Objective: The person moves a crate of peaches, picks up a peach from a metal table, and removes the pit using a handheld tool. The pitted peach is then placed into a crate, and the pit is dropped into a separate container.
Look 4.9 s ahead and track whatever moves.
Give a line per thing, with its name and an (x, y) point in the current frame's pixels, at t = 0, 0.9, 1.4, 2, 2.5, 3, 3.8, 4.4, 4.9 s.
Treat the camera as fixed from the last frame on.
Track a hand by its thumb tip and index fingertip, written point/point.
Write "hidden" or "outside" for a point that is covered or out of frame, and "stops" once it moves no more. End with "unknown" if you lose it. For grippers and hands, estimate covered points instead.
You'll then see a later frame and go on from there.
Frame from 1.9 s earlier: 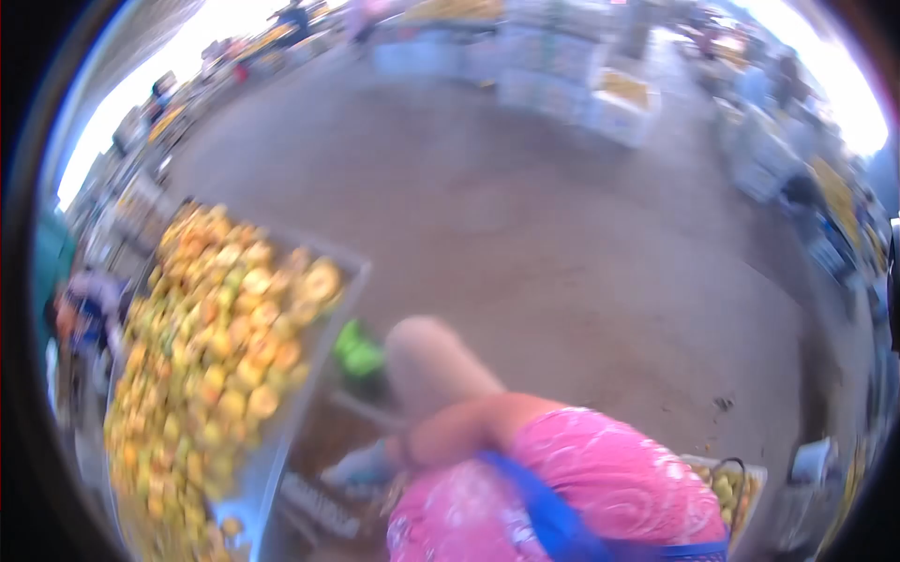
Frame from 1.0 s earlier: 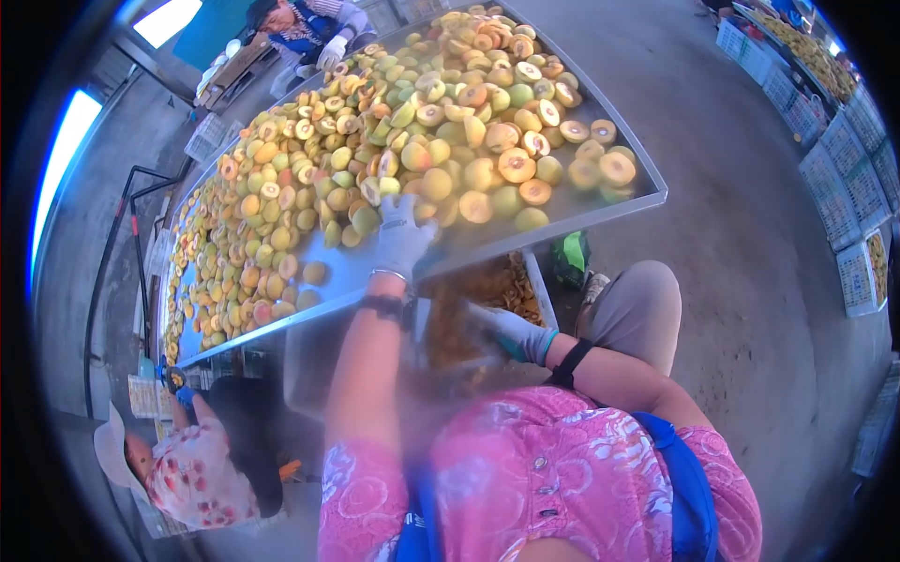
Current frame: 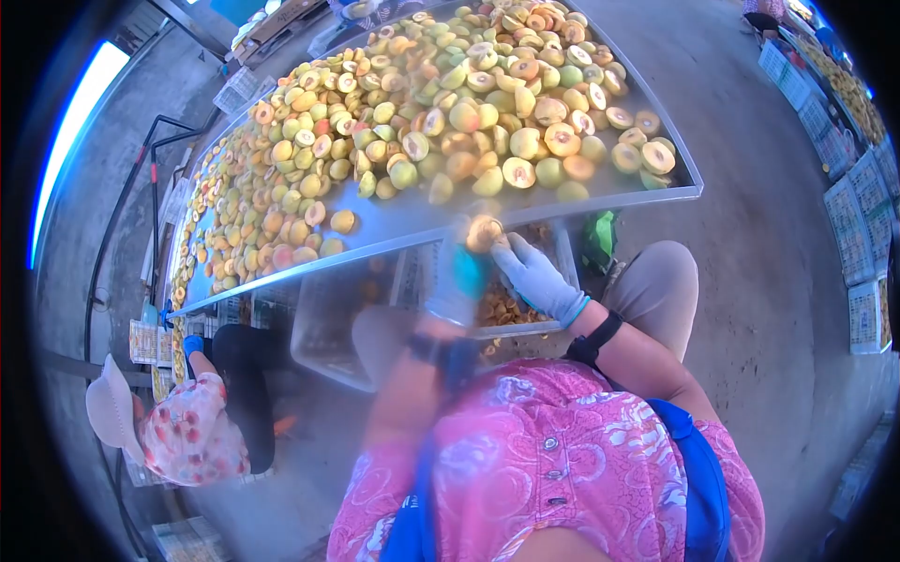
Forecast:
metal pitting tool: (495, 242) (491, 260) (488, 259) (489, 275) (467, 284) (489, 266) (500, 244) (494, 251) (489, 259)
orange-yellow peach half: (484, 233) (482, 248) (486, 245) (489, 264) (446, 269) hidden hidden hidden hidden
yellow peach half: (442, 188) (442, 188) (442, 188) (442, 188) (442, 188) (442, 188) (483, 225) (486, 237) (484, 244)
left hand: (474, 222)/(490, 213) (450, 214)/(488, 231) (461, 224)/(488, 236) (476, 224)/(498, 257) (403, 238)/(436, 252) (429, 194)/(409, 176) (469, 215)/(478, 200) (474, 225)/(486, 218) (455, 219)/(488, 224)
right hand: (497, 249)/(492, 251) (497, 264)/(487, 289) (491, 269)/(481, 285) (495, 279)/(487, 302) (486, 282)/(481, 306) (497, 263)/(488, 287) (502, 247)/(490, 270) (499, 256)/(498, 265) (493, 265)/(485, 277)

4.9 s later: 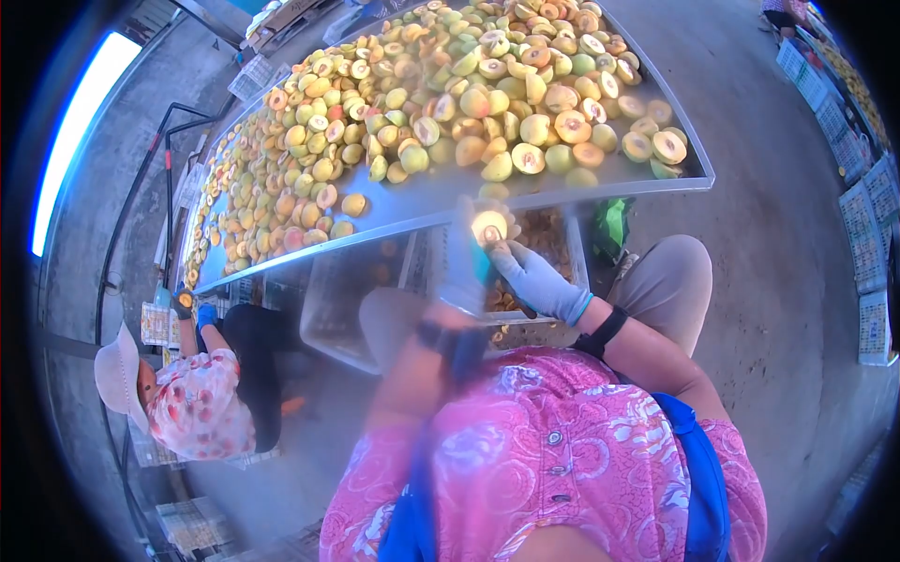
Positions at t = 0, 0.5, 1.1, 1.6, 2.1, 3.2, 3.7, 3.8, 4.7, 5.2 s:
metal pitting tool: (494, 243) (493, 242) (503, 231) (498, 240) (489, 244) (484, 257) (480, 271) (482, 270) (458, 275) (451, 281)
yellow peach half: (489, 228) (489, 228) (483, 225) (489, 226) (486, 231) (477, 245) (468, 268) (468, 269) (454, 263) (449, 257)
left hand: (461, 202)/(493, 208) (463, 207)/(494, 211) (453, 214)/(478, 207) (461, 213)/(485, 204) (462, 210)/(490, 209) (448, 230)/(480, 225) (456, 236)/(479, 252) (459, 237)/(481, 254) (420, 241)/(454, 246) (413, 243)/(444, 245)
right hand: (497, 249)/(491, 260) (496, 249)/(488, 268) (507, 234)/(496, 254) (501, 244)/(501, 257) (494, 252)/(491, 268) (482, 271)/(491, 261) (475, 293)/(484, 276) (477, 293)/(488, 276) (456, 286)/(465, 283) (446, 287)/(450, 303)

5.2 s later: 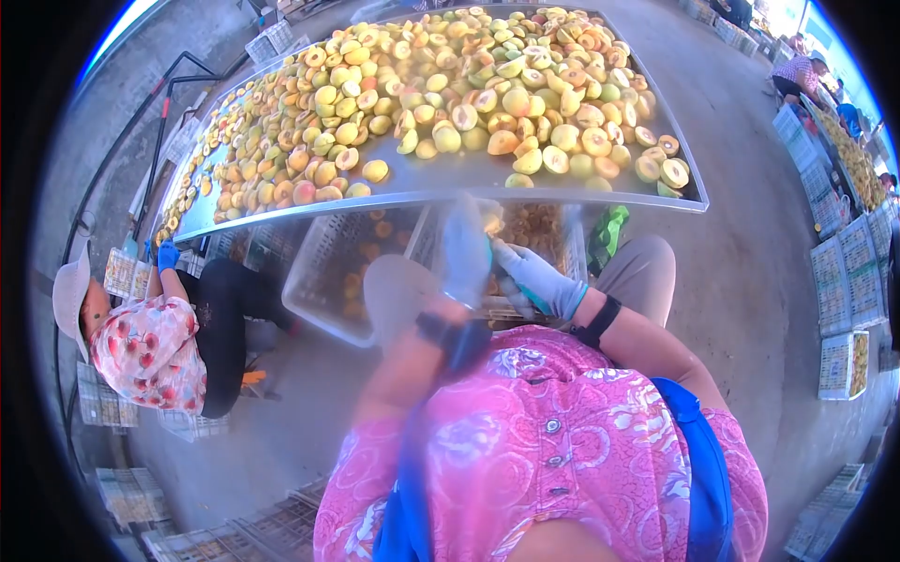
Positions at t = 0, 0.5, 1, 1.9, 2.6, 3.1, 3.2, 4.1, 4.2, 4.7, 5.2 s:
metal pitting tool: (494, 242) (493, 243) (496, 239) (496, 231) (521, 212) (500, 236) (497, 236) (502, 246) (497, 249) (494, 247) (511, 234)
yellow peach half: (491, 222) (489, 221) (488, 227) (484, 224) (466, 226) (480, 228) (483, 228) (492, 236) (487, 238) (489, 232) (483, 239)
left hand: (465, 199)/(488, 210) (471, 206)/(489, 214) (468, 202)/(485, 211) (456, 199)/(480, 205) (434, 209)/(459, 208) (449, 213)/(477, 207) (467, 215)/(484, 208) (478, 211)/(502, 227) (463, 209)/(495, 217) (468, 202)/(497, 217) (451, 212)/(486, 215)
right hand: (493, 244)/(484, 265) (494, 245)/(482, 269) (495, 244)/(489, 254) (490, 248)/(493, 239) (520, 221)/(528, 218) (502, 249)/(511, 243) (500, 249)/(509, 242) (498, 262)/(506, 252) (495, 257)/(499, 257) (493, 252)/(485, 273) (504, 249)/(512, 236)

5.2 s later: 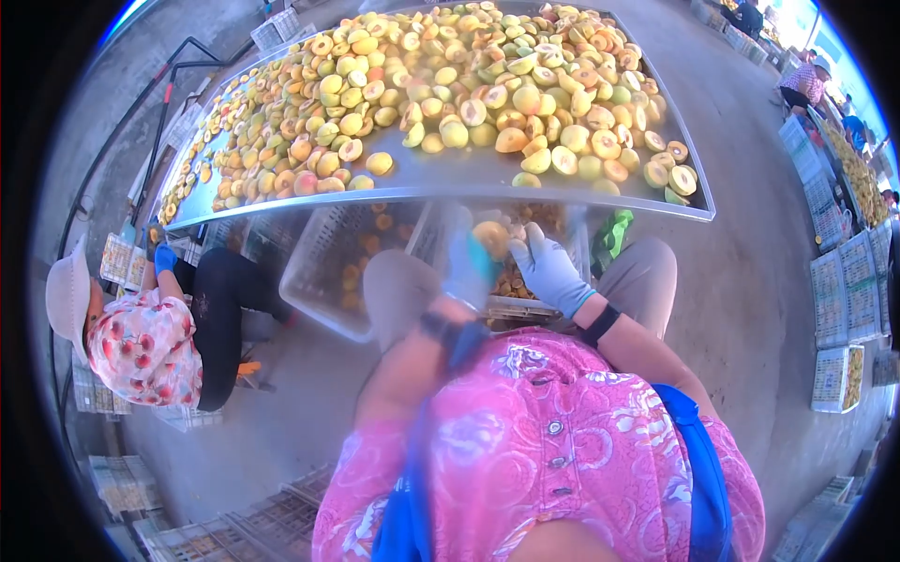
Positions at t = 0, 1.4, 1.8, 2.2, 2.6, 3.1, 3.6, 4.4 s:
metal pitting tool: (519, 235) (506, 252) (506, 258) (503, 264) (502, 268) (477, 264) (485, 242) (557, 202)
yellow peach half: (489, 239) (509, 237) (506, 245) (505, 251) (502, 257) (477, 250) (373, 220) hidden
left hand: (458, 210)/(494, 214) (490, 207)/(515, 219) (492, 207)/(513, 232) (487, 214)/(512, 239) (488, 220)/(509, 246) (452, 218)/(481, 232) (360, 200)/(367, 192) (504, 192)/(485, 173)
right hand: (511, 250)/(519, 237) (507, 257)/(502, 265) (504, 259)/(505, 282) (506, 264)/(505, 287) (501, 268)/(504, 293) (483, 265)/(484, 290) (482, 255)/(489, 245) (559, 223)/(568, 211)

